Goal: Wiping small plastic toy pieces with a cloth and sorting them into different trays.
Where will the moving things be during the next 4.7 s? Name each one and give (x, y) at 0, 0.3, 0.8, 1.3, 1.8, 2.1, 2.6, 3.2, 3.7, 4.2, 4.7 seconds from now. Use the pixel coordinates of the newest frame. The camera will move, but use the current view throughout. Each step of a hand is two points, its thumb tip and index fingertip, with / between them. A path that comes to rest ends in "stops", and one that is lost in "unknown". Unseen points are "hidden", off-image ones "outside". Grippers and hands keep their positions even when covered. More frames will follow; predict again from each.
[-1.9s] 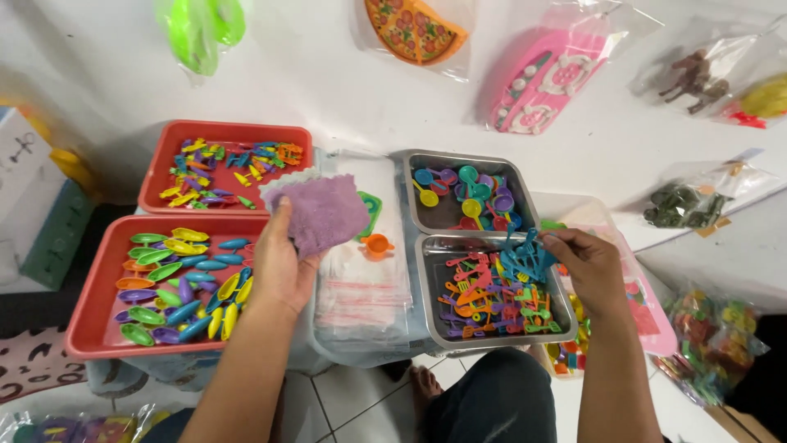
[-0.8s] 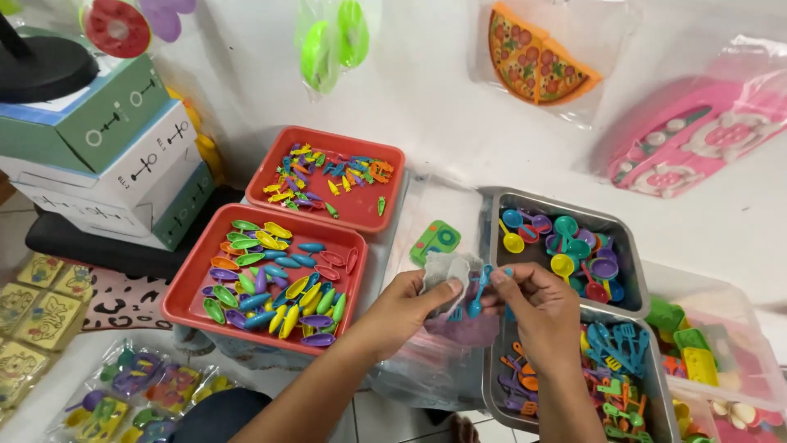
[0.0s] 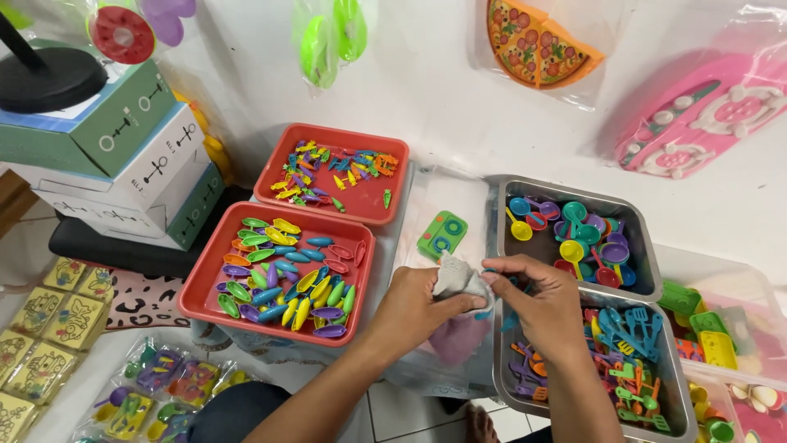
purple cloth: (460, 308) (462, 310) (461, 304) (457, 286) (438, 273) (468, 289) (466, 281) (452, 262) (441, 265) (440, 263) (447, 274)
blue toy utensil set: (488, 276) (492, 310) (486, 298) (482, 289) (493, 268) (490, 266) (511, 255) (469, 255) (460, 270) (457, 262) (464, 279)
left hand: (475, 306)/(457, 310) (472, 305)/(457, 313) (468, 298)/(443, 315) (461, 283)/(462, 270) (405, 238)/(425, 239) (476, 288)/(481, 273) (430, 264)/(441, 262) (461, 272)/(460, 261) (446, 268)/(447, 255) (444, 268)/(440, 254) (451, 266)/(456, 261)
right hand: (487, 280)/(486, 266) (488, 277)/(487, 265) (485, 289)/(466, 262) (486, 286)/(484, 261) (519, 264)/(523, 253) (507, 256)/(513, 255) (536, 252)/(538, 251) (496, 264)/(501, 266) (476, 280)/(473, 274) stops

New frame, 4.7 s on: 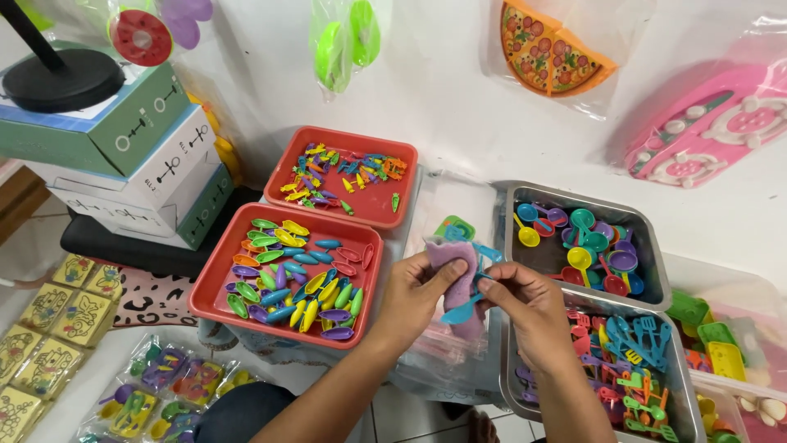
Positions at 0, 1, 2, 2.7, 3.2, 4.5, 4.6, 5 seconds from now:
purple cloth: (456, 278) (449, 280) (461, 300) (464, 279) (463, 287) (372, 228) stops
blue toy utensil set: (473, 283) (492, 256) (489, 336) (502, 289) (503, 288) (436, 304) stops
left hand: (461, 270)/(466, 265) (467, 274)/(462, 264) (465, 287)/(476, 294) (472, 282)/(466, 267) (482, 288)/(473, 274) (370, 213)/(377, 215) (361, 209)/(367, 211) (366, 204)/(372, 206)
right hand: (488, 286)/(486, 279) (467, 288)/(482, 284) (499, 280)/(501, 266) (509, 271)/(521, 257) (504, 272)/(515, 250) (557, 263)/(558, 249) (569, 256)/(571, 242) (546, 245)/(540, 224)

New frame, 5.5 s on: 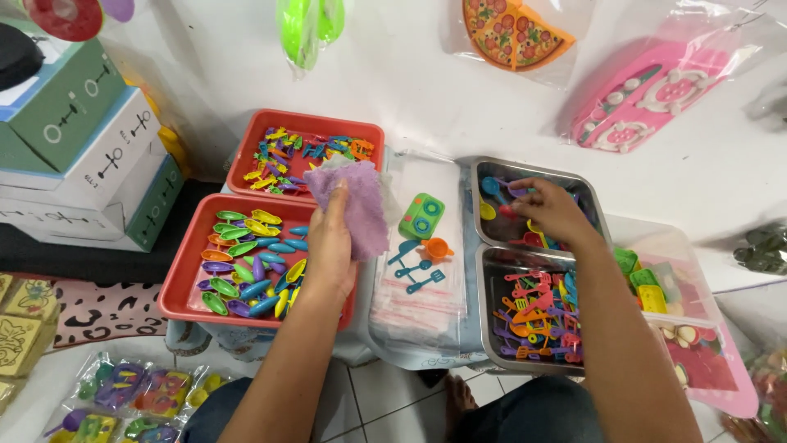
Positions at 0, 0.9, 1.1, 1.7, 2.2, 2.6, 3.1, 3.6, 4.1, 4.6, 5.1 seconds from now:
purple cloth: (354, 204) (429, 242) (421, 232) (440, 252) (447, 242) (449, 253) (444, 267) (444, 263) (442, 257) (453, 259) (440, 249)
red toy pan: (508, 212) (464, 213) (479, 231) (477, 220) (462, 228) hidden hidden hidden hidden (464, 236) hidden
left hand: (341, 179)/(351, 183) (421, 214)/(425, 239) (423, 213)/(414, 250) (443, 232)/(436, 247) (425, 242)/(446, 238) (450, 231)/(444, 254) (452, 255)/(440, 270) (449, 244)/(445, 258) (455, 252)/(448, 238) (470, 262)/(458, 249) (439, 232)/(430, 261)
right hand: (519, 207)/(513, 188) (474, 231)/(478, 223) (484, 246)/(490, 238) (482, 238)/(479, 233) (472, 239)/(467, 240) (453, 266)/(447, 265) (468, 276)/(459, 266) (465, 280)/(458, 266) (463, 268)/(458, 260) (462, 259)/(462, 269) (450, 270)/(447, 272)

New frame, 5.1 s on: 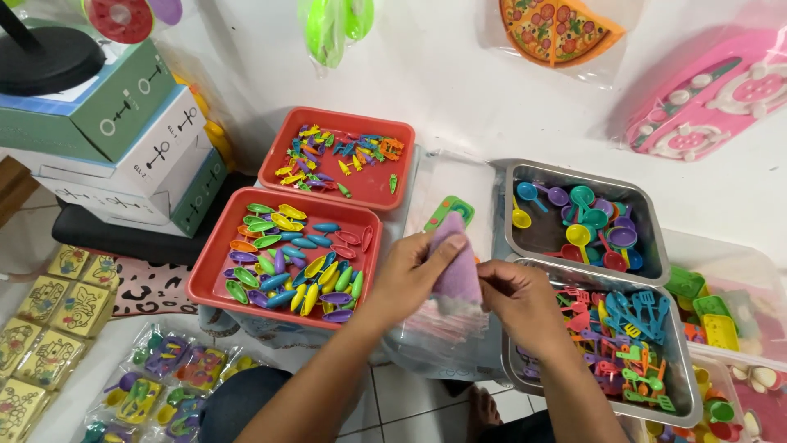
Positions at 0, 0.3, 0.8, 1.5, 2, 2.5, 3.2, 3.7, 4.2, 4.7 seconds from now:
purple cloth: (456, 263) (455, 288) (446, 259) (477, 269) (417, 218) (418, 231) (464, 266) (456, 273) (440, 257) (463, 303)
left hand: (456, 245)/(444, 275) (464, 290)/(439, 285) (461, 258)/(446, 261) (492, 279)/(485, 272) (402, 204)/(419, 206) (412, 231)/(414, 230) (456, 277)/(452, 253) (457, 250)/(442, 246) (432, 225)/(413, 215) (461, 297)/(467, 229)
right hand: (473, 283)/(469, 285) (476, 296)/(477, 294) (473, 270)/(470, 266) (502, 262)/(506, 242) (500, 246)/(506, 235) (457, 243)/(460, 224) (473, 261)/(484, 271) (472, 273)/(482, 245) (457, 296)/(462, 248) (487, 320)/(473, 262)

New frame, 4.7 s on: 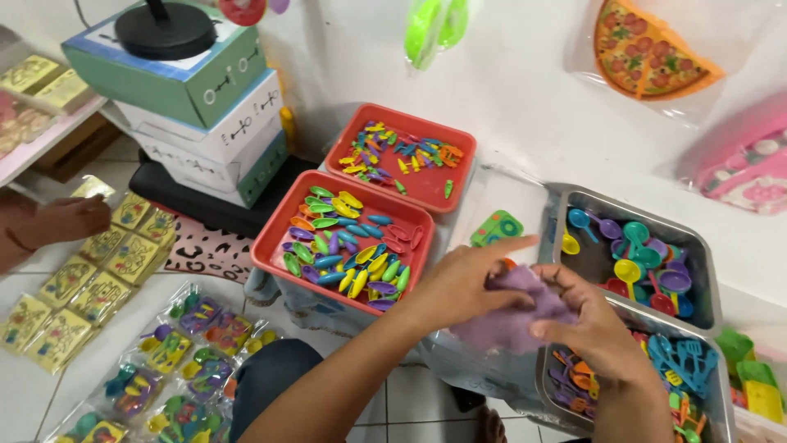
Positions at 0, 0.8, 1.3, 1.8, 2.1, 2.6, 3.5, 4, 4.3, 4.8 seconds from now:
purple cloth: (514, 313) (590, 279) (633, 263) (632, 267) (628, 267) (633, 262) (537, 287) (535, 301) (534, 301) (548, 295)
orange toy carrot piece: hidden hidden hidden hidden (416, 150) (483, 164) hidden hidden (506, 273) hidden
left hand: (518, 305)/(534, 240) (488, 229)/(481, 223) (452, 150)/(442, 145) (445, 134)/(429, 149) (397, 145)/(401, 147) (486, 156)/(483, 165) (518, 284)/(538, 264) (512, 287)/(535, 270) (503, 291)/(537, 271) (527, 283)/(545, 266)
right hand: (534, 334)/(525, 276) (619, 281)/(615, 269) (660, 268)/(657, 259) (658, 270)/(652, 257) (654, 270)/(643, 259) (648, 268)/(650, 258) (540, 284)/(542, 272) (536, 297)/(537, 287) (535, 294)/(540, 281) (558, 283)/(558, 275)

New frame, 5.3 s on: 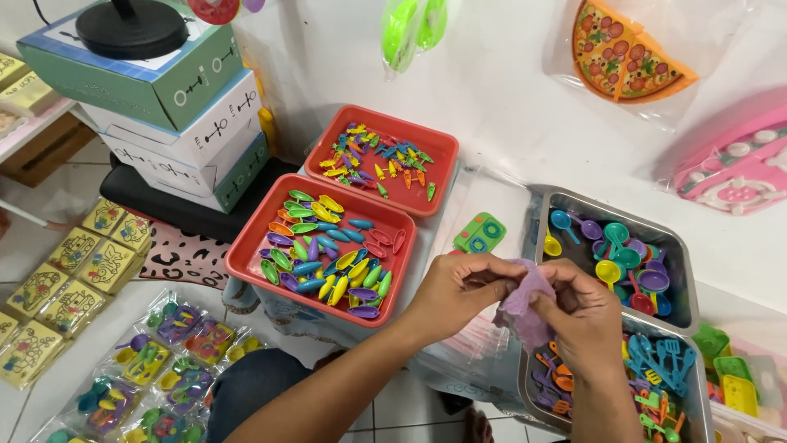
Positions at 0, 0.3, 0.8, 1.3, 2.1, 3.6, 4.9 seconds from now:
purple cloth: (526, 303) (523, 304) (554, 273) (513, 298) (520, 302) (575, 271) (511, 276)
orange toy carrot piece: hidden hidden (516, 258) (527, 261) (541, 269) (464, 282) hidden
pinkish-red toy vegetable piece: (378, 242) (378, 242) (378, 242) (378, 242) (378, 242) (378, 242) (498, 266)
left hand: (510, 289)/(522, 273) (499, 294)/(521, 278) (498, 276)/(505, 248) (503, 280)/(506, 260) (507, 288)/(519, 267) (444, 253)/(451, 242) (514, 281)/(511, 265)
right hand: (533, 304)/(536, 276) (527, 294)/(535, 283) (580, 279)/(573, 269) (524, 287)/(530, 271) (522, 298)/(539, 277) (605, 266)/(597, 260) (523, 292)/(523, 267)

